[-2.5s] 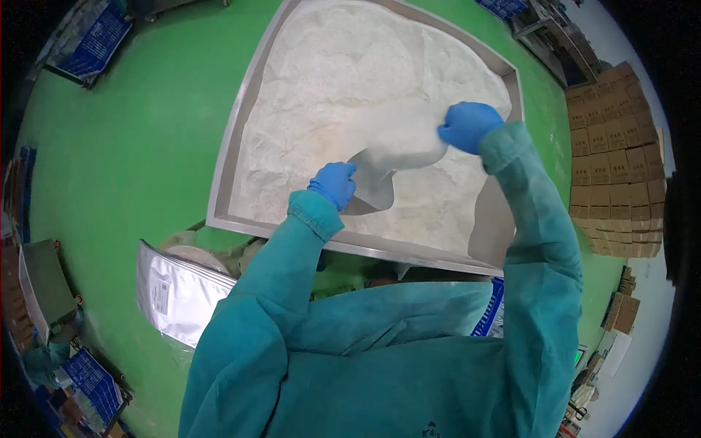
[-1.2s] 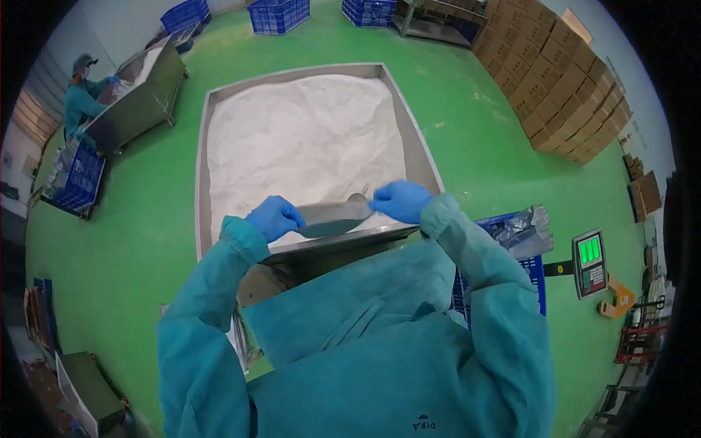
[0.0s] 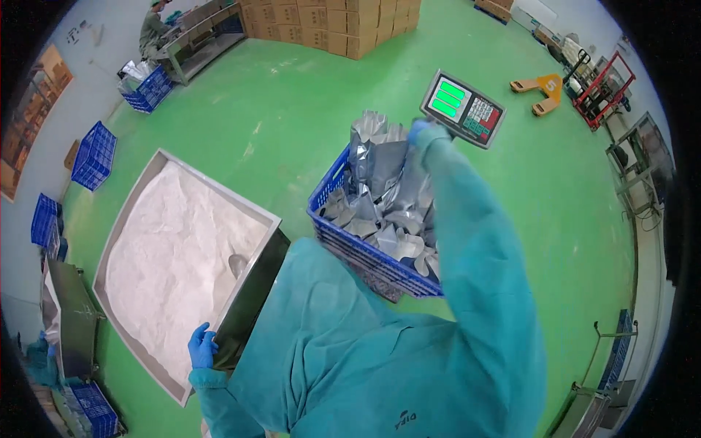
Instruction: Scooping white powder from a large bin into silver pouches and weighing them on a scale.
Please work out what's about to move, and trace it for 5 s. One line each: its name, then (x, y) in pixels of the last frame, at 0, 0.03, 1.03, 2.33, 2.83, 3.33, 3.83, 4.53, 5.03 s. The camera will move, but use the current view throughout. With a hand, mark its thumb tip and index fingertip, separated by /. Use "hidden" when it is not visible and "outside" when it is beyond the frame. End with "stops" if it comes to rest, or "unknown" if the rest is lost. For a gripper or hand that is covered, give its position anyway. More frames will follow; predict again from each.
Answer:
silver foil pouch: outside outside outside outside (235, 437) outside outside outside outside
left hand: (209, 335)/(207, 326) (212, 333)/(210, 324) (217, 341)/(221, 319) (254, 422)/(236, 432) outside (258, 417)/(244, 425) (254, 420)/(256, 429) (248, 425)/(247, 429) (237, 419)/(239, 431)
right hand: (415, 131)/(418, 130) (409, 134)/(412, 132) (238, 291)/(234, 272) (262, 319)/(259, 312) (265, 315)/(264, 309) (248, 328)/(248, 322) (259, 328)/(257, 321) (267, 330)/(266, 323) (254, 365)/(254, 356)

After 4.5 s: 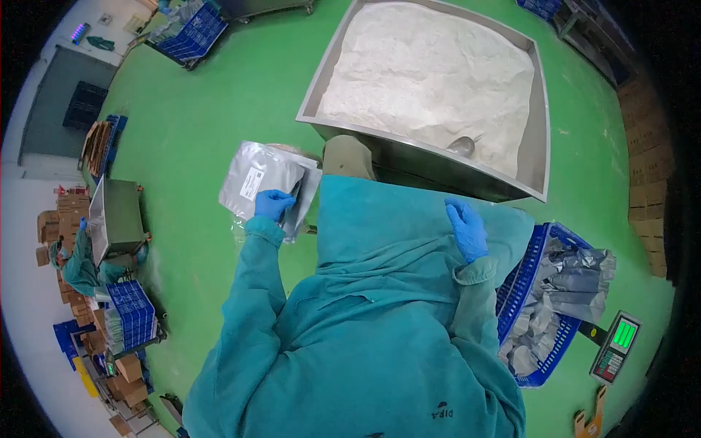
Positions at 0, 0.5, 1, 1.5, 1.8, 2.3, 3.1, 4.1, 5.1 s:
silver foil pouch: (577, 304) (577, 304) (577, 304) (577, 304) (577, 304) (577, 304) (567, 315) (576, 307) (576, 307)
silver foil pouch: (263, 182) (267, 175) (413, 214) (472, 118) (395, 41) (382, 35) (454, 117) (428, 131) (426, 141)
left hand: (294, 201)/(287, 200) (317, 194)/(300, 200) (391, 183)/(380, 177) (437, 150)/(445, 142) (368, 33)/(369, 30) (340, 52)/(347, 40) (405, 84)/(408, 78) (379, 109)/(385, 100) (373, 116)/(378, 109)
right hand: (450, 209)/(450, 203) (414, 205)/(415, 199) (413, 195)/(419, 192) (436, 136)/(436, 133) (412, 110)/(414, 104) (370, 148)/(377, 152) (599, 313)/(595, 314) (428, 379)/(421, 383) (394, 411)/(392, 415)

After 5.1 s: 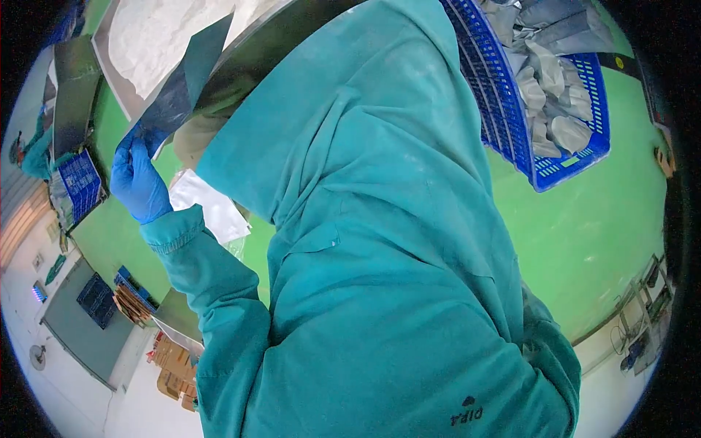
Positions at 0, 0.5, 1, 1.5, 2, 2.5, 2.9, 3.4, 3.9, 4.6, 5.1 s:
metal scoop: outside outside outside outside (320, 50) outside outside (244, 27) (217, 26) (245, 22) (230, 15)
silver foil pouch: (184, 85) (188, 83) (178, 85) (146, 20) (181, 17) (196, 25) (197, 48) (203, 41) (200, 42) (204, 41) (208, 40)
left hand: (136, 142)/(136, 130) (139, 140)/(137, 127) (146, 134)/(142, 124) (157, 43)/(154, 37) (190, 40)/(187, 33) (215, 26)/(214, 17) (218, 48)/(217, 41) (222, 48)/(221, 37) (211, 42)/(211, 33) (225, 47)/(224, 36) (216, 43)/(214, 34)
right hand: (480, 276)/(482, 279) (469, 286)/(472, 287) (485, 194)/(492, 193) outside (320, 37)/(328, 36) outside outside (244, 8)/(256, 6) (193, 12)/(201, 4) (238, 8)/(251, 7) (193, 1)/outside

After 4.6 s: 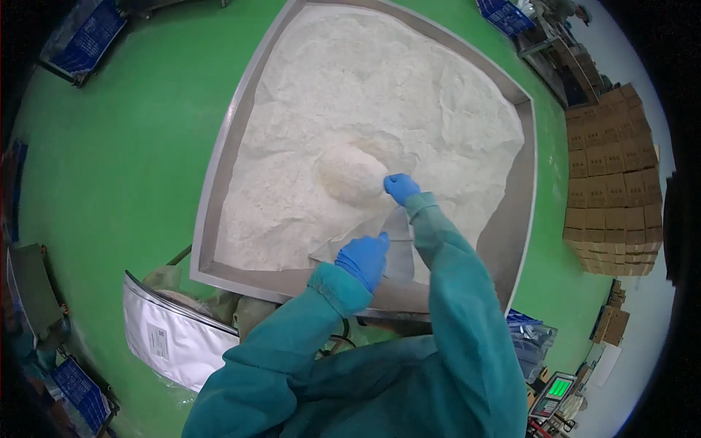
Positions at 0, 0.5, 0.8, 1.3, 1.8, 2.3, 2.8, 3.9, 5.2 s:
metal scoop: (359, 177) (398, 214) (456, 221) (426, 234) stops
silver foil pouch: (389, 245) (379, 227) (383, 226) (388, 228) (412, 285) (554, 395) (496, 379) (509, 378) (509, 378)
silver foil pouch: (175, 334) (175, 334) (175, 334) (175, 334) (175, 334) (175, 334) (175, 334) (175, 334) (357, 384)
left hand: (377, 256)/(382, 237) (366, 222)/(368, 204) (366, 232)/(369, 217) (349, 252)/(349, 249) (418, 315)/(421, 310) (413, 316)/(429, 297) (391, 309)/(400, 294) (340, 369)/(340, 343) (334, 409)/(330, 404)
right hand: (386, 180)/(387, 188) (435, 208)/(440, 203) (469, 229)/(485, 220) (427, 273)/(430, 271) (435, 324)/(437, 316) (545, 426)/(545, 423) (530, 376)/(530, 376) (452, 382)/(470, 360) (405, 388)/(413, 380)

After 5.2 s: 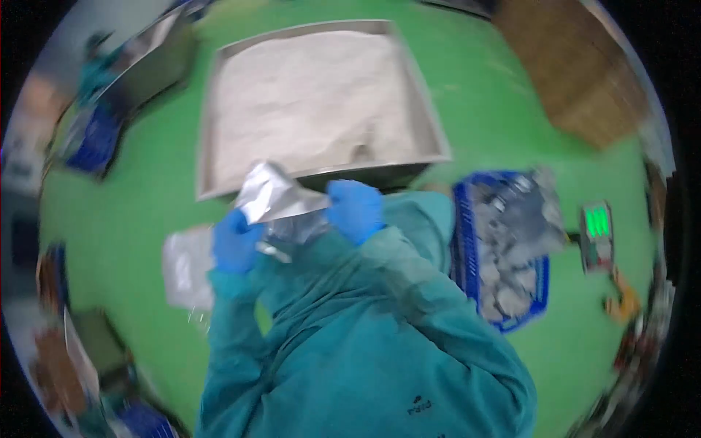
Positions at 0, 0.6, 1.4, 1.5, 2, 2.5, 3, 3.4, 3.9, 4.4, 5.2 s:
metal scoop: (363, 149) (363, 149) (363, 149) (363, 149) (363, 149) (363, 149) (363, 149) (369, 169) (373, 154) (416, 131) (562, 231)
silver foil pouch: (280, 208) (280, 136) (298, 142) (295, 146) (330, 143) (324, 137) (309, 142) (297, 123) (306, 136) (313, 141) (306, 148)
left hand: (263, 226)/(259, 223) (312, 199)/(298, 187) (340, 152)/(333, 151) (338, 152)/(335, 151) (331, 149)/(321, 149) (333, 148)/(336, 143) (291, 142)/(290, 141) (284, 139)/(284, 134) (293, 151)/(290, 147) (286, 159)/(287, 152) (283, 164)/(281, 157)
right hand: (323, 204)/(330, 198) (333, 207)/(339, 207) (410, 186)/(410, 183) (406, 186)/(407, 180) (385, 162)/(389, 160) (321, 159)/(323, 155) (332, 104)/(334, 103) (374, 167)/(381, 166) (392, 147)/(402, 152) (435, 152)/(435, 163) (576, 238)/(577, 237)

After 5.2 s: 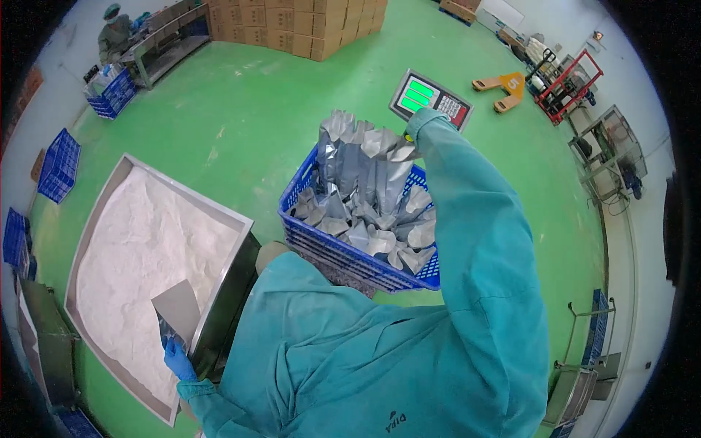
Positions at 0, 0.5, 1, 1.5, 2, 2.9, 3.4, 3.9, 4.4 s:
metal scoop: (403, 147) (282, 166) (224, 270) (213, 293) (161, 300) (155, 285) (136, 272) (178, 294) (167, 314)
silver foil pouch: (176, 314) (163, 329) (170, 299) (161, 305) (167, 300) (180, 316) (176, 313) (180, 314) (182, 315)
left hand: (177, 343)/(172, 338) (159, 333)/(155, 328) (165, 334)/(158, 326) (165, 323)/(156, 313) (172, 311)/(169, 310) (173, 321)/(167, 314) (178, 322)/(172, 315) stops
right hand: (421, 136)/(421, 133) (333, 139)/(337, 137) (221, 296)/(212, 288) (205, 282)/(209, 275) (153, 293)/(153, 287) (141, 266)/(146, 256) (131, 259)/(133, 255) (174, 277)/(180, 274) (152, 297)/(153, 290)

